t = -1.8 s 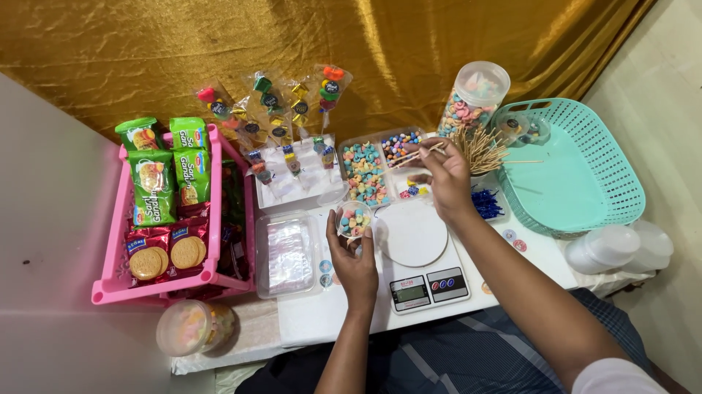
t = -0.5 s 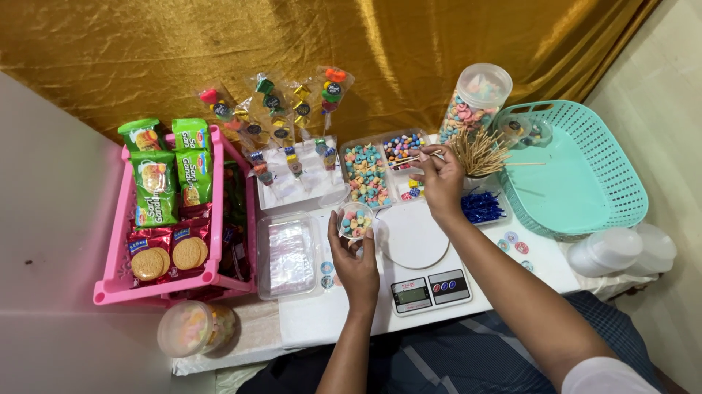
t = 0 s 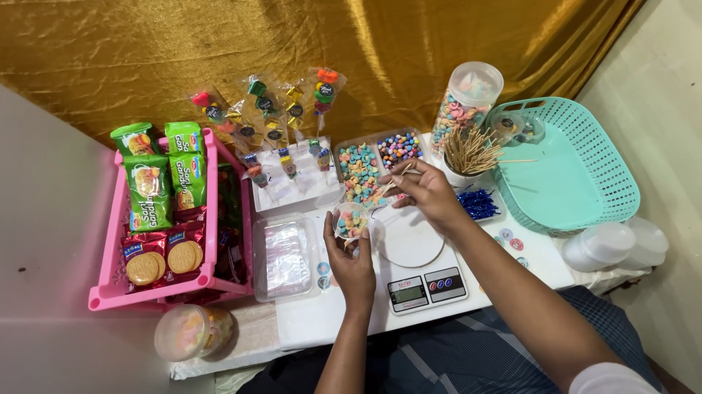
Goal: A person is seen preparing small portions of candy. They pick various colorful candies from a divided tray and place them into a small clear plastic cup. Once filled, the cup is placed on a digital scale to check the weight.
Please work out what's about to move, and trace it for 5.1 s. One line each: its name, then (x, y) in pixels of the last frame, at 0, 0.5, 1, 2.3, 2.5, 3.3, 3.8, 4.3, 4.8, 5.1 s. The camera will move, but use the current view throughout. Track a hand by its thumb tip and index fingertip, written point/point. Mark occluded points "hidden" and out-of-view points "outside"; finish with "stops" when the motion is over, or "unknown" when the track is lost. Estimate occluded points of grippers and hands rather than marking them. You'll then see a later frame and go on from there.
pair of thin wooden sticks: (388, 186) (412, 155) (403, 160) (396, 170) (399, 169) (396, 186) (395, 184) (394, 188) stops
right hand: (394, 176)/(393, 169) (423, 147)/(423, 144) (413, 153)/(411, 149) (398, 169)/(391, 166) (408, 165)/(405, 161) (401, 179)/(399, 171) (411, 179)/(405, 176) (409, 185)/(401, 184) (405, 177)/(400, 174) (403, 181)/(395, 176)

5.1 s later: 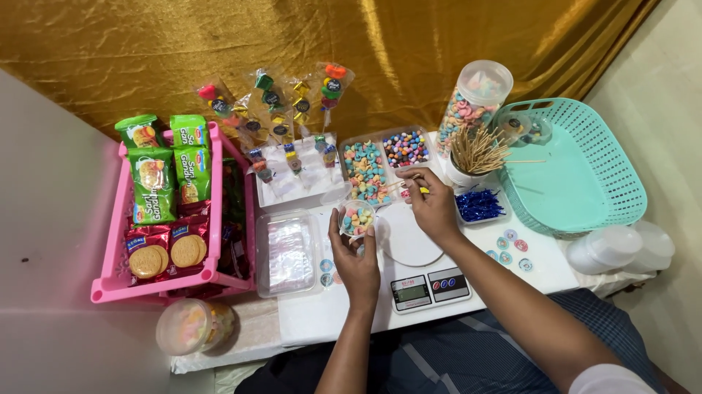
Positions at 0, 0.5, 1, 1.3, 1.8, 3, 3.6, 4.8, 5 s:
right hand: (409, 178)/(401, 174) (425, 173)/(422, 170) (409, 180)/(404, 175) (409, 183)/(401, 182) (430, 164)/(432, 161) (415, 179)/(409, 175) (426, 172)/(424, 168) (425, 172)/(424, 171) (430, 161)/(433, 160)

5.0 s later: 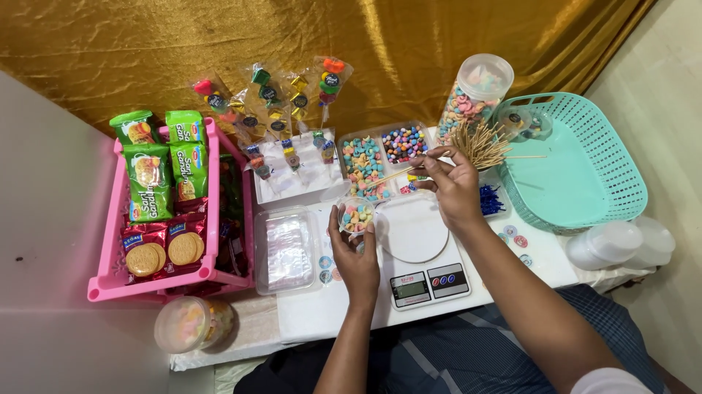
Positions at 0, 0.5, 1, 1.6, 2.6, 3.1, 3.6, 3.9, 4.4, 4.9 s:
pair of thin wooden sticks: (403, 172) (394, 180) (405, 171) (406, 173) (410, 170) (398, 193) (398, 184) (397, 187) (398, 185) (401, 193)
right hand: (429, 158)/(432, 156) (404, 169)/(403, 155) (416, 166)/(415, 163) (426, 166)/(425, 162) (433, 159)/(436, 156) (406, 190)/(404, 183) (415, 183)/(410, 183) (404, 186)/(398, 186) (420, 181)/(415, 179) (418, 182)/(420, 179)

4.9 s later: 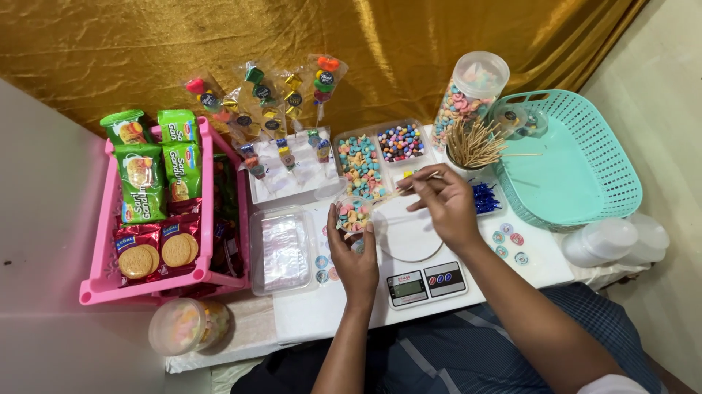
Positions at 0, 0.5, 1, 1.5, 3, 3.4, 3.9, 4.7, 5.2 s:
pair of thin wooden sticks: (397, 192) (416, 170) (395, 185) (401, 185) (413, 168) (394, 184) (394, 187) (396, 185) (388, 194)
right hand: (414, 180)/(416, 177) (436, 163)/(434, 157) (408, 179)/(402, 179) (424, 175)/(423, 171) (427, 163)/(426, 158) (409, 178)/(405, 176) (406, 182)/(401, 186) (409, 182)/(405, 184) (398, 189)/(392, 190)

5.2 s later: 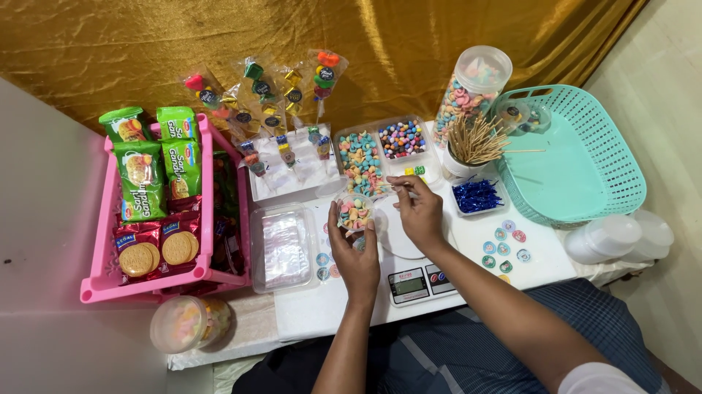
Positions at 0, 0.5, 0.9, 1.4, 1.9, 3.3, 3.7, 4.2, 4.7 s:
small clear plastic cup with hinged lid: (354, 212) (354, 212) (355, 213) (358, 213) (359, 213) (359, 214) (394, 232) (396, 232) (391, 240)
pair of thin wooden sticks: (388, 190) (400, 176) (393, 192) (391, 196) (395, 192) (370, 169) stops
left hand: (369, 224)/(329, 203) (369, 223)/(330, 203) (370, 223)/(330, 203) (373, 225)/(335, 202) (375, 225)/(337, 202) (374, 227)/(336, 203) (406, 252)/(342, 216) (400, 259)/(360, 211) (373, 223)/(374, 220)
right hand: (399, 185)/(393, 186) (424, 172)/(421, 170) (418, 176)/(420, 171) (414, 176)/(412, 165) (414, 176)/(411, 164) (398, 189)/(385, 177) (428, 192)/(409, 172) (412, 221)/(400, 209) (404, 233)/(392, 215)

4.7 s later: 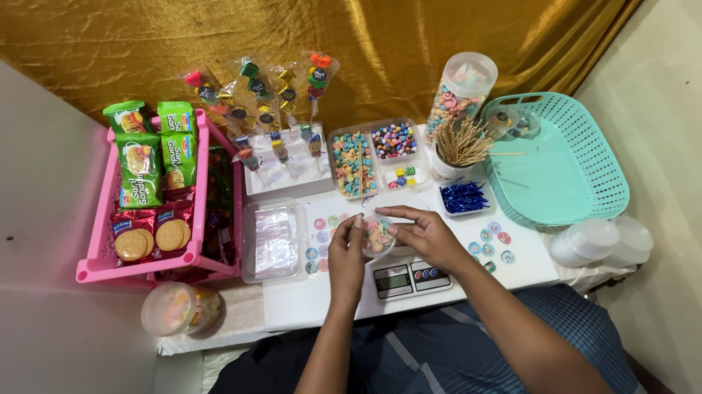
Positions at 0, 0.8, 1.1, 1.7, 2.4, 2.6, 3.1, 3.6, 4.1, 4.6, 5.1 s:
small clear plastic cup with hinged lid: (376, 235) (380, 236) (388, 242) (390, 248) (389, 246) (389, 250) (377, 247) (384, 251) (384, 250) (368, 245) (357, 242)
left hand: (359, 217)/(362, 216) (362, 213)/(369, 216) (376, 218)/(373, 219) (374, 224)/(366, 229) (372, 225)/(363, 234) (374, 225)/(363, 238) (348, 222)/(363, 227) (368, 222)/(365, 228) (363, 221)/(364, 230) (347, 222)/(350, 229) (335, 221)/(341, 228)
right hand: (388, 229)/(378, 212) (388, 222)/(378, 216) (387, 220)/(389, 234) (390, 221)/(397, 237) (391, 221)/(397, 235) (391, 223)/(397, 238) (380, 229)/(383, 239) (379, 225)/(389, 240) (389, 221)/(392, 240) (396, 230)/(405, 246) (421, 264)/(435, 270)

